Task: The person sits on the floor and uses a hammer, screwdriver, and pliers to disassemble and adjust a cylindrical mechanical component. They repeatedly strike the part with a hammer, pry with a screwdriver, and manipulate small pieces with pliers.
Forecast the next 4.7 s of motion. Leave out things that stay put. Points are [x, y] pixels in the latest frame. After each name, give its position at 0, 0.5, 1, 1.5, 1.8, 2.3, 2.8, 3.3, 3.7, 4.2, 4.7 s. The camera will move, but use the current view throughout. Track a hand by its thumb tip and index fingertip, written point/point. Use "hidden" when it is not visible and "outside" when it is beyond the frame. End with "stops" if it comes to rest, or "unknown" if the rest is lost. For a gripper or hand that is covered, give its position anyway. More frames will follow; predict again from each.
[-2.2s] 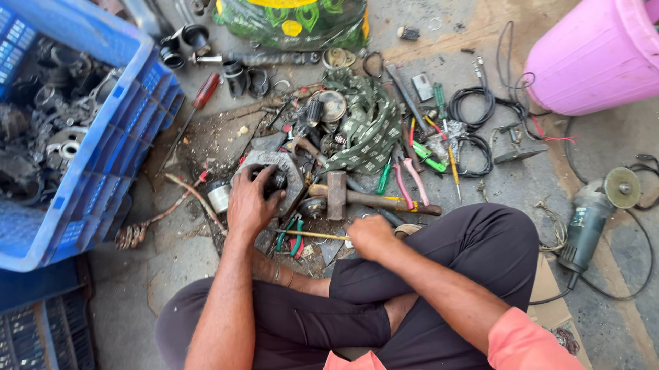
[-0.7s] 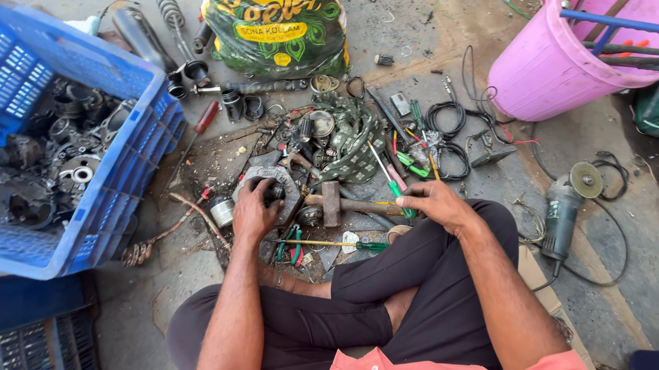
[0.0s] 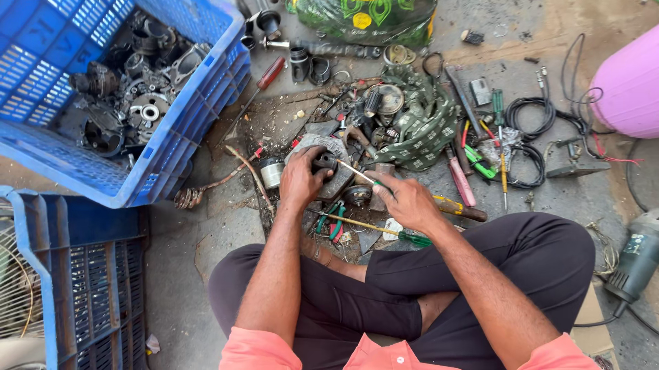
short green-handled screwdriver with steel shaft: [369, 180] [368, 176] [364, 162] [358, 167] [355, 175] [356, 180] [353, 184] [353, 163] [489, 129] [514, 141] [513, 145]
right hand: [376, 189]/[370, 173] [373, 184]/[364, 171] [376, 168]/[364, 161] [368, 178]/[356, 167] [368, 188]/[355, 173] [367, 202]/[356, 176] [364, 205]/[353, 180] [358, 181]/[359, 161] [485, 140]/[499, 135] [512, 152]/[525, 141] [526, 154]/[529, 148]

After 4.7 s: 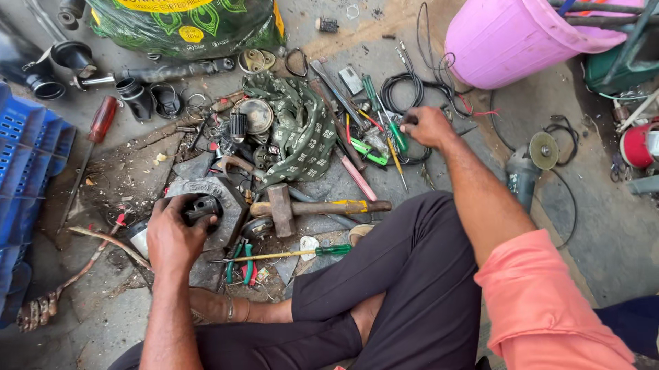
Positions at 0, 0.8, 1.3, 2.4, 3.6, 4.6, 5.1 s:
long green-handled screwdriver with yellow shaft: [288, 254] [288, 254] [297, 253] [307, 208] [290, 178] [291, 236] [290, 243]
right hand: [403, 131]/[404, 124] [334, 137]/[343, 131] [330, 262]/[334, 246] [346, 220]/[325, 202] [327, 184]/[306, 169] [332, 264]/[309, 241] [327, 273]/[307, 251]

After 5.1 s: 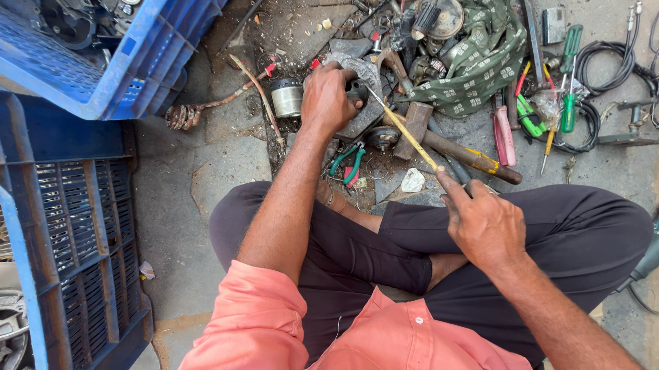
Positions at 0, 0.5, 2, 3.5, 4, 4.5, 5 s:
long green-handled screwdriver with yellow shaft: [424, 156] [416, 169] [443, 134] [436, 65] [419, 64] [411, 44] [406, 34]
dark cylindrical metal component: [355, 90] [355, 91] [354, 90] [359, 89] [364, 106] [366, 95] [362, 97]
left hand: [360, 106]/[354, 78] [359, 106]/[353, 78] [358, 95]/[345, 71] [363, 109]/[365, 55] [381, 93]/[397, 60] [367, 85]/[389, 75] [376, 82]/[379, 74]
right hand: [446, 202]/[439, 172] [422, 208]/[424, 177] [476, 170]/[474, 137] [452, 53]/[509, 4] [442, 54]/outside [448, 25]/outside [435, 8]/outside

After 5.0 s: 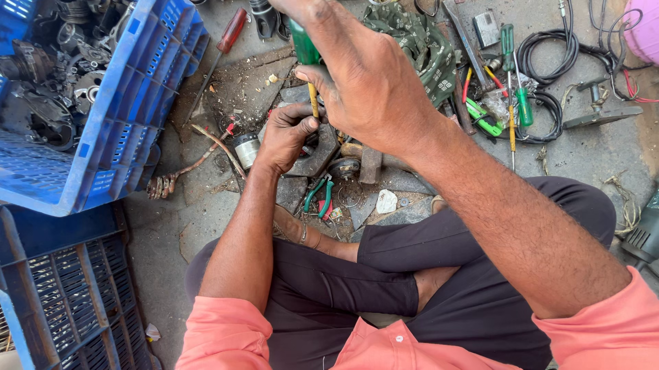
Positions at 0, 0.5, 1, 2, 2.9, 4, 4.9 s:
long green-handled screwdriver with yellow shaft: [312, 86] [320, 85] [313, 87] [346, 79] [283, 23] [244, 67] [289, 64]
dark cylindrical metal component: [308, 140] [304, 136] [302, 145] [313, 134] [298, 126] [299, 131] [296, 134]
pliers with pink and red handles: [452, 118] [452, 118] [450, 130] [511, 33] [445, 85] [430, 117] [430, 117]
left hand: [318, 123]/[321, 115] [315, 121]/[317, 115] [316, 126]/[318, 119] [327, 121]/[327, 112] [284, 101]/[288, 100] [309, 147]/[281, 133] [302, 132]/[280, 128]
right hand: [299, 75]/[285, 1] [461, 91]/[471, 84] [462, 141]/[477, 137] [481, 96]/[492, 80] [431, 125]/[446, 93] [316, 146]/[315, 126] [311, 155]/[322, 127]

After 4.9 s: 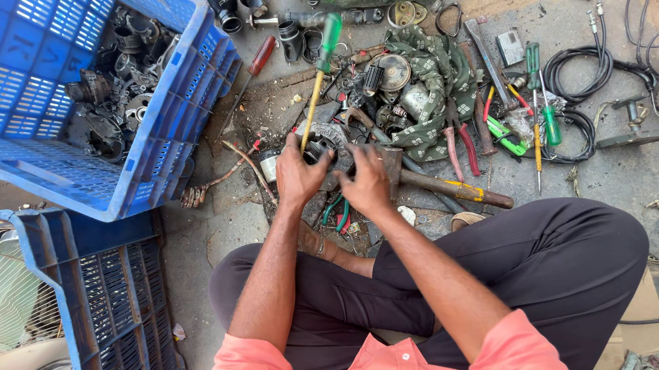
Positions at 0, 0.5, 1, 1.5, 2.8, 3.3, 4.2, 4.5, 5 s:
long green-handled screwdriver with yellow shaft: [317, 87] [240, 74] [274, 79] [295, 83] [277, 94] [270, 111] [257, 120] [254, 114] [253, 103]
left hand: [327, 152]/[306, 148] [297, 129]/[300, 124] [312, 123]/[315, 120] [325, 129]/[327, 111] [324, 135]/[323, 134] [323, 136]/[320, 135] [320, 137]/[321, 137] stops
right hand: [335, 173]/[347, 146] [320, 168]/[338, 147] [322, 169]/[337, 147] [330, 170]/[339, 147] [324, 167]/[341, 151] [327, 169]/[344, 145] [324, 166]/[348, 147] [322, 167]/[344, 154] [328, 171]/[348, 157]

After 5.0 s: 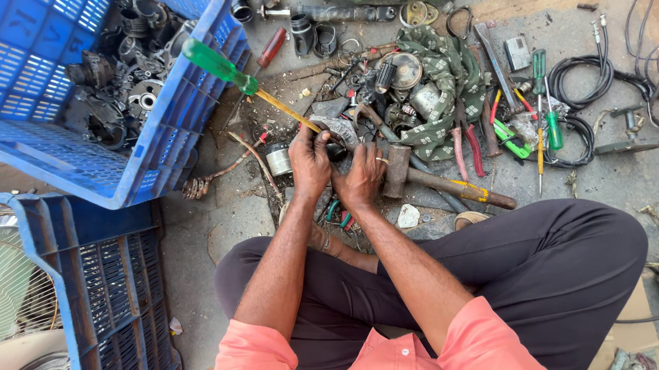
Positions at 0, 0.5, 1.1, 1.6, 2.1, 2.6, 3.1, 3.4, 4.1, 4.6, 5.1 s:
long green-handled screwdriver with yellow shaft: [264, 95] [262, 96] [268, 85] [239, 99] [249, 108] [252, 113] [238, 118] [238, 120] [247, 121] stops
left hand: [325, 131]/[325, 133] [325, 129]/[323, 129] [325, 128]/[322, 128] [312, 128]/[312, 129] [313, 130]/[314, 130] [315, 132]/[317, 133] [311, 133]/[314, 134] [311, 134]/[313, 134] [316, 135]/[318, 135] stops
right hand: [334, 167]/[354, 153] [336, 166]/[355, 151] [335, 172]/[354, 151] [331, 166]/[343, 139] [331, 168]/[341, 141] [331, 167]/[342, 140] [329, 167]/[341, 139] [330, 166]/[341, 139] [330, 166]/[343, 140] [330, 163]/[346, 140] [342, 162]/[357, 138]

